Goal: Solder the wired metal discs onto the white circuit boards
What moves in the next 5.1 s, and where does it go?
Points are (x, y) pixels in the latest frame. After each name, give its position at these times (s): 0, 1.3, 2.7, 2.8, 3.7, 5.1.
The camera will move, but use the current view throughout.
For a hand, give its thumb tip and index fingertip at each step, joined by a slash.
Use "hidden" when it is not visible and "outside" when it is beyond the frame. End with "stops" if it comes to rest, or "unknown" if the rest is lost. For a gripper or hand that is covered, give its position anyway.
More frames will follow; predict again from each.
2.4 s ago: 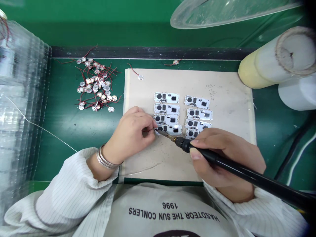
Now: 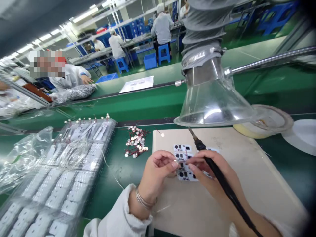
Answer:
black soldering iron: (220, 176) (223, 181) (222, 182) (221, 182) (245, 182) (222, 185)
wired metal disc: (176, 162) (188, 169) (185, 168) (186, 168) (165, 161) (168, 164)
left hand: (178, 161)/(173, 159) (187, 170)/(185, 170) (184, 170)/(185, 173) (184, 170)/(185, 173) (172, 162)/(172, 164) (169, 164)/(170, 168)
right hand: (190, 163)/(193, 157) (190, 169)/(200, 164) (188, 170)/(197, 167) (188, 170)/(197, 166) (207, 162)/(202, 154) (201, 178)/(200, 173)

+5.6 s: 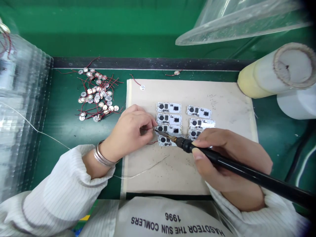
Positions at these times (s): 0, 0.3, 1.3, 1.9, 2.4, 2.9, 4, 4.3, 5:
black soldering iron: (230, 165) (234, 165) (231, 164) (231, 166) (237, 166) (248, 162) (286, 169) (291, 173) (247, 150)
wired metal disc: (147, 129) (147, 129) (147, 129) (148, 128) (148, 128) (135, 126) (135, 126) (135, 126) hidden
wired metal disc: (143, 88) (143, 88) (143, 88) (143, 88) (143, 88) (143, 88) (139, 82) (138, 92) (164, 111)
left hand: (149, 129)/(150, 134) (149, 129)/(150, 134) (149, 130)/(151, 134) (150, 130)/(152, 134) (150, 130)/(152, 134) (132, 116)/(133, 117) (135, 86)/(137, 89) (130, 95)/(135, 94) (160, 113)/(159, 108)
right hand: (194, 149)/(197, 147) (200, 149)/(204, 146) (195, 147)/(199, 145) (193, 149)/(197, 148) (202, 149)/(208, 148) (214, 147)/(222, 149) (222, 141)/(235, 141) (228, 142)/(240, 142) (209, 127)/(205, 126)

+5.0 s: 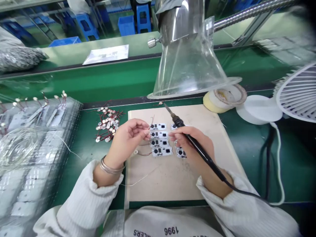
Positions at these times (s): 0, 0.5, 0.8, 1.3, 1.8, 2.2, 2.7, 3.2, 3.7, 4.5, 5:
black soldering iron: (197, 147) (197, 149) (198, 147) (199, 144) (201, 143) (201, 143) (213, 140) (203, 148) (200, 147) stops
wired metal disc: (149, 129) (164, 142) (166, 143) (164, 142) (165, 142) (166, 142) (168, 144) (168, 141) (165, 141) (165, 140) (166, 143)
left hand: (148, 130)/(147, 127) (166, 144)/(160, 138) (166, 144)/(162, 140) (167, 144)/(160, 140) (168, 145)/(160, 142) (168, 144)/(160, 142) (169, 145)/(162, 143) (167, 145)/(166, 146) (163, 142)/(162, 148) (164, 142)/(162, 147) (165, 146)/(165, 149)
right hand: (176, 136)/(173, 135) (167, 142)/(176, 139) (168, 143)/(178, 139) (168, 142)/(178, 134) (169, 142)/(181, 133) (169, 142)/(181, 133) (177, 137)/(194, 129) (170, 142)/(179, 139) (169, 143)/(177, 138) stops

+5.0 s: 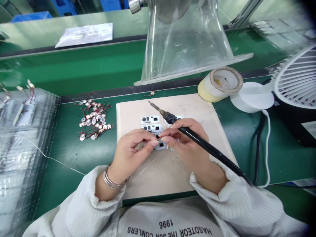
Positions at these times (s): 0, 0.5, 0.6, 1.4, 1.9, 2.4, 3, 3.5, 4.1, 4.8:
black soldering iron: (197, 139) (195, 147) (194, 147) (193, 147) (216, 128) (197, 134) (179, 139) stops
wired metal disc: (159, 138) (159, 138) (158, 138) (158, 138) (130, 128) (133, 130) (134, 129) stops
left hand: (158, 141)/(158, 144) (158, 141)/(157, 142) (157, 140)/(156, 143) (157, 140)/(157, 144) (137, 128)/(139, 130) (136, 128)/(139, 132) (136, 129)/(138, 132) (136, 129)/(138, 132) (137, 129)/(138, 133) (137, 128)/(141, 131)
right hand: (162, 138)/(171, 129) (162, 139)/(168, 137) (161, 138)/(167, 138) (160, 138)/(166, 137) (180, 123)/(178, 114) unknown

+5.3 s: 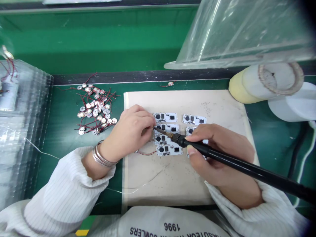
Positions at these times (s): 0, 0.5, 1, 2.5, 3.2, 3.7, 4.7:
black soldering iron: (226, 159) (226, 159) (226, 160) (228, 161) (228, 161) (234, 162) (295, 176)
wired metal disc: (148, 129) (147, 128) (147, 129) (147, 129) (146, 129) (147, 129) (139, 130)
left hand: (149, 127)/(153, 132) (149, 128)/(152, 132) (149, 128)/(152, 131) (150, 127)/(151, 131) (150, 127)/(150, 131) (151, 127)/(152, 131) (145, 147)/(145, 145)
right hand: (190, 146)/(190, 143) (190, 146)/(191, 144) (189, 148)/(190, 144) (188, 144)/(194, 144) (189, 143)/(195, 145) (194, 143)/(201, 145) (224, 142)/(229, 149)

